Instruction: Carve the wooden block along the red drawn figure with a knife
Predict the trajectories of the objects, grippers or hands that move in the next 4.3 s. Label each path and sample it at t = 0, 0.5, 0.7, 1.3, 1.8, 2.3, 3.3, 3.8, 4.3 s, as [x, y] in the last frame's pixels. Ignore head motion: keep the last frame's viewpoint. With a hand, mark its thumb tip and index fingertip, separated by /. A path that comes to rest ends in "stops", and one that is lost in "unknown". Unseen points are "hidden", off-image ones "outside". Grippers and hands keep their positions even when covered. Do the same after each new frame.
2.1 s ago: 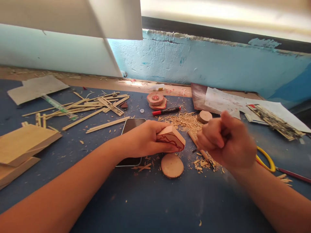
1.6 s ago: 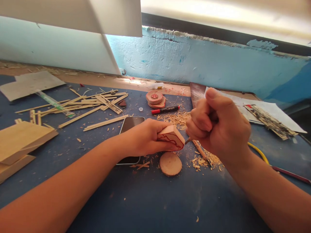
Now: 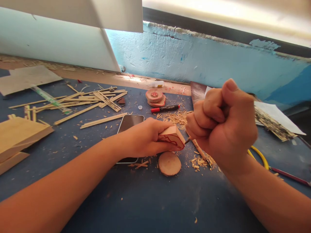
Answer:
wooden block with red drawn figure: [172, 138] [176, 142] [175, 141] [168, 133] [168, 134] [160, 142] [165, 148] [165, 150] [168, 151]
wooden-handled carving knife: [190, 139] [191, 144] [191, 143] [184, 135] [186, 133] [186, 133] [189, 144] [190, 157] [186, 155]
left hand: [181, 152]/[179, 147] [179, 153]/[178, 151] [179, 152]/[181, 149] [165, 139]/[162, 140] [166, 142]/[162, 141] [173, 147]/[167, 137] [167, 169]/[179, 133] [166, 170]/[177, 135] [178, 139]/[180, 140]
right hand: [219, 72]/[227, 119] [208, 82]/[219, 124] [197, 84]/[212, 120] [201, 96]/[213, 122] [199, 97]/[211, 126] [190, 100]/[200, 115] [198, 124]/[195, 134] [195, 159]/[187, 158] [192, 156]/[182, 159]

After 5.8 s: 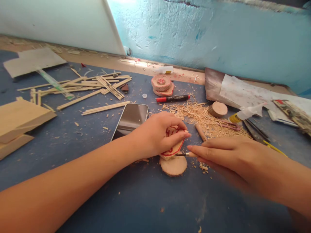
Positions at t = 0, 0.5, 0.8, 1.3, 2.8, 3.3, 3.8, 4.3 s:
wooden-handled carving knife: [191, 154] [195, 153] [192, 154] [183, 153] [183, 153] [186, 153] stops
right hand: [205, 156]/[188, 157] [210, 157]/[192, 155] [205, 157]/[190, 157] [204, 155]/[185, 155] [204, 154]/[184, 154] [208, 156]/[188, 155] [214, 157]/[189, 156] [216, 158]/[188, 158]

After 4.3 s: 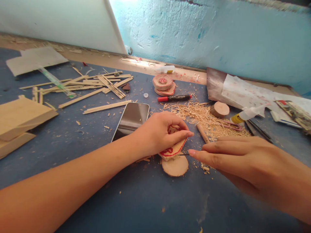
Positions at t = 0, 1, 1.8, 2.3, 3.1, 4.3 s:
wooden block with red drawn figure: [173, 144] [174, 145] [174, 145] [173, 145] [173, 145] [166, 142]
wooden-handled carving knife: [187, 154] [185, 160] [190, 154] [194, 153] [194, 153] [186, 171]
left hand: [192, 134]/[189, 136] [192, 134]/[188, 136] [192, 134]/[188, 136] [192, 134]/[188, 137] [191, 134]/[185, 137] [165, 158]/[164, 155]
right hand: [218, 159]/[189, 158] [204, 158]/[187, 160] [210, 153]/[193, 155] [198, 155]/[193, 156] [198, 157]/[193, 157] unknown

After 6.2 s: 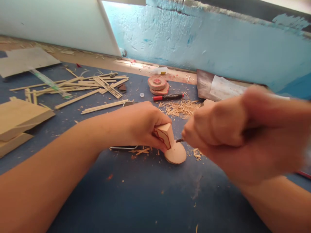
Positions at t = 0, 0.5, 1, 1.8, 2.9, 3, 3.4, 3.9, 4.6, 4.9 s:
wooden-handled carving knife: hidden [182, 136] [181, 139] hidden [176, 139] [176, 143] [173, 145] [177, 141] [179, 139] [180, 139]

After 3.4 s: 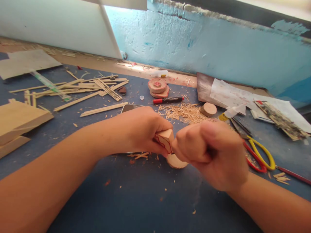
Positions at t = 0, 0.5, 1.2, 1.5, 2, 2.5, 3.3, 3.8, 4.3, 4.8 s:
wooden-handled carving knife: [173, 153] [177, 149] [179, 147] [180, 146] [183, 147] [184, 144] [178, 149] [179, 149] [176, 153] [178, 149]
left hand: [164, 152]/[155, 147] [164, 154]/[161, 152] [163, 153]/[157, 149] [165, 154]/[162, 152] [166, 155]/[159, 151] [166, 155]/[159, 151] [166, 154]/[159, 151] [166, 155]/[157, 151] [164, 153]/[156, 148] [163, 153]/[161, 151]

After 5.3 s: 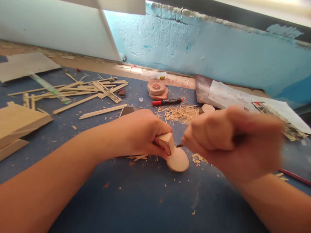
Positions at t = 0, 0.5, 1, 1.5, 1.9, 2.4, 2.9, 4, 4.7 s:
wooden-handled carving knife: [180, 146] [181, 147] [177, 149] [175, 151] [177, 149] [176, 150] hidden [174, 150] [181, 149]
right hand: [196, 115]/[222, 147] [193, 119]/[222, 154] [198, 113]/[232, 160] [205, 91]/[240, 154] [201, 93]/[237, 161] [207, 88]/[239, 155] [197, 114]/[229, 157] [209, 107]/[238, 159] [192, 110]/[224, 153]

